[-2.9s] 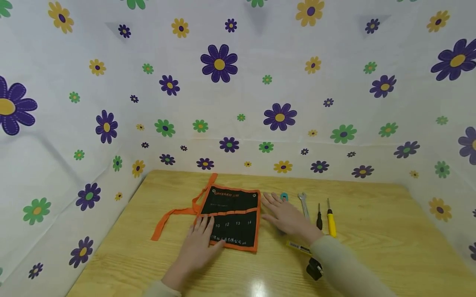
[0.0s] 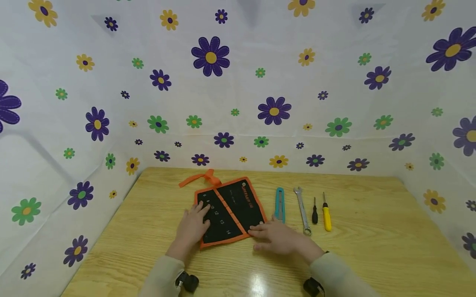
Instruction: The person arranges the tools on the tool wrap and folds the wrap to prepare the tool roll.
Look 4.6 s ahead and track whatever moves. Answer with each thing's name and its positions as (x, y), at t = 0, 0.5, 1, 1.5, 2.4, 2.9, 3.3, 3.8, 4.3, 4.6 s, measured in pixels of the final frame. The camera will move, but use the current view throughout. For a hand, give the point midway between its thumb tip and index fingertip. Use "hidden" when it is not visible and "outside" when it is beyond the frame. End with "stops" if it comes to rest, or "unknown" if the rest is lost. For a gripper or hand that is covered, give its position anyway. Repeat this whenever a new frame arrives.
teal utility knife: (280, 205) (280, 205) (280, 205) (280, 205) (276, 206) (275, 206) (274, 204) (275, 203) (276, 198) (261, 204)
left hand: (212, 210) (212, 208) (213, 205) (215, 214) (215, 223) (215, 223) unknown

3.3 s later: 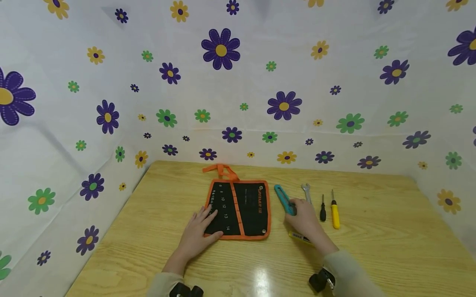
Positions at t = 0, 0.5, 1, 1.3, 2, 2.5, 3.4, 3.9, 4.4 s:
teal utility knife: (285, 201) (287, 200) (289, 196) (274, 203) (265, 223) (264, 227) (254, 229) (249, 230) (247, 231)
right hand: (289, 205) (293, 203) (296, 200) (288, 207) (281, 223) (279, 226) (266, 227) (260, 231) (254, 231)

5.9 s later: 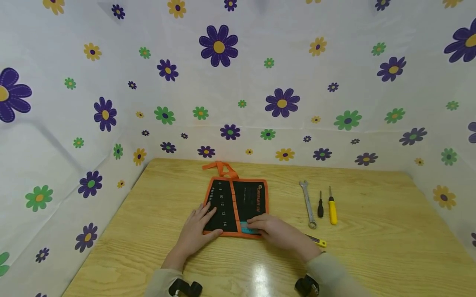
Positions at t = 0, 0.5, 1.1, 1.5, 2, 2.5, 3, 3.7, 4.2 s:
silver combination wrench: (308, 204) (308, 204) (308, 204) (308, 204) (308, 202) (308, 203) (306, 200) (300, 200) (299, 199)
right hand: (253, 227) (255, 226) (289, 214) (306, 212) (308, 216) (306, 221) (311, 217) (311, 209) (307, 205)

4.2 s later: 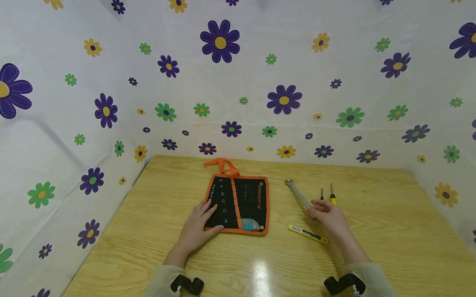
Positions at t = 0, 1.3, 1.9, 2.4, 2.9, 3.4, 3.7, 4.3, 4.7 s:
silver combination wrench: (300, 197) (278, 207) (269, 210) (265, 210) (264, 212) (259, 212) (255, 212) stops
right hand: (308, 203) (298, 203) (289, 203) (283, 202) (280, 207) (277, 207) (274, 207) (270, 209) (277, 208)

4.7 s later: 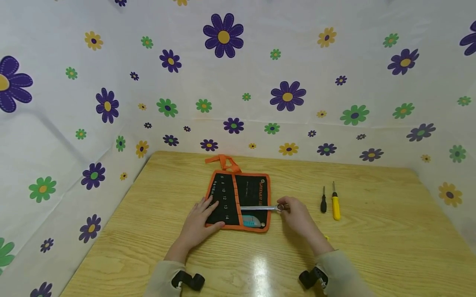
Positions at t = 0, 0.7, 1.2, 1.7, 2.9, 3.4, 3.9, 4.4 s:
yellow spare blade case: (326, 238) (326, 238) (326, 238) (326, 238) (326, 238) (326, 238) (326, 238) (305, 230)
right hand: (279, 206) (272, 206) (265, 207) (259, 208) (263, 210) (281, 219) (302, 227) (311, 232)

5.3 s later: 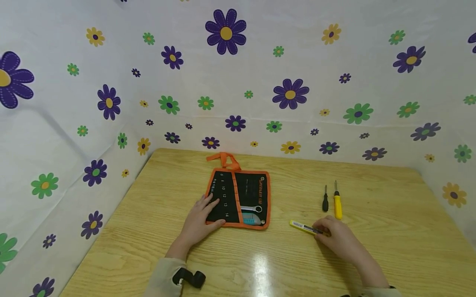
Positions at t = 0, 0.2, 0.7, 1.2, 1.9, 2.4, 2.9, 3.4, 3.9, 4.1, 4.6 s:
yellow spare blade case: (309, 229) (305, 225) (289, 213) (269, 202) (264, 198) (260, 196) (253, 196) (247, 196) stops
right hand: (312, 230) (308, 226) (293, 213) (274, 203) (268, 198) (263, 196) (258, 196) (251, 196) (259, 197) (262, 196) (256, 197)

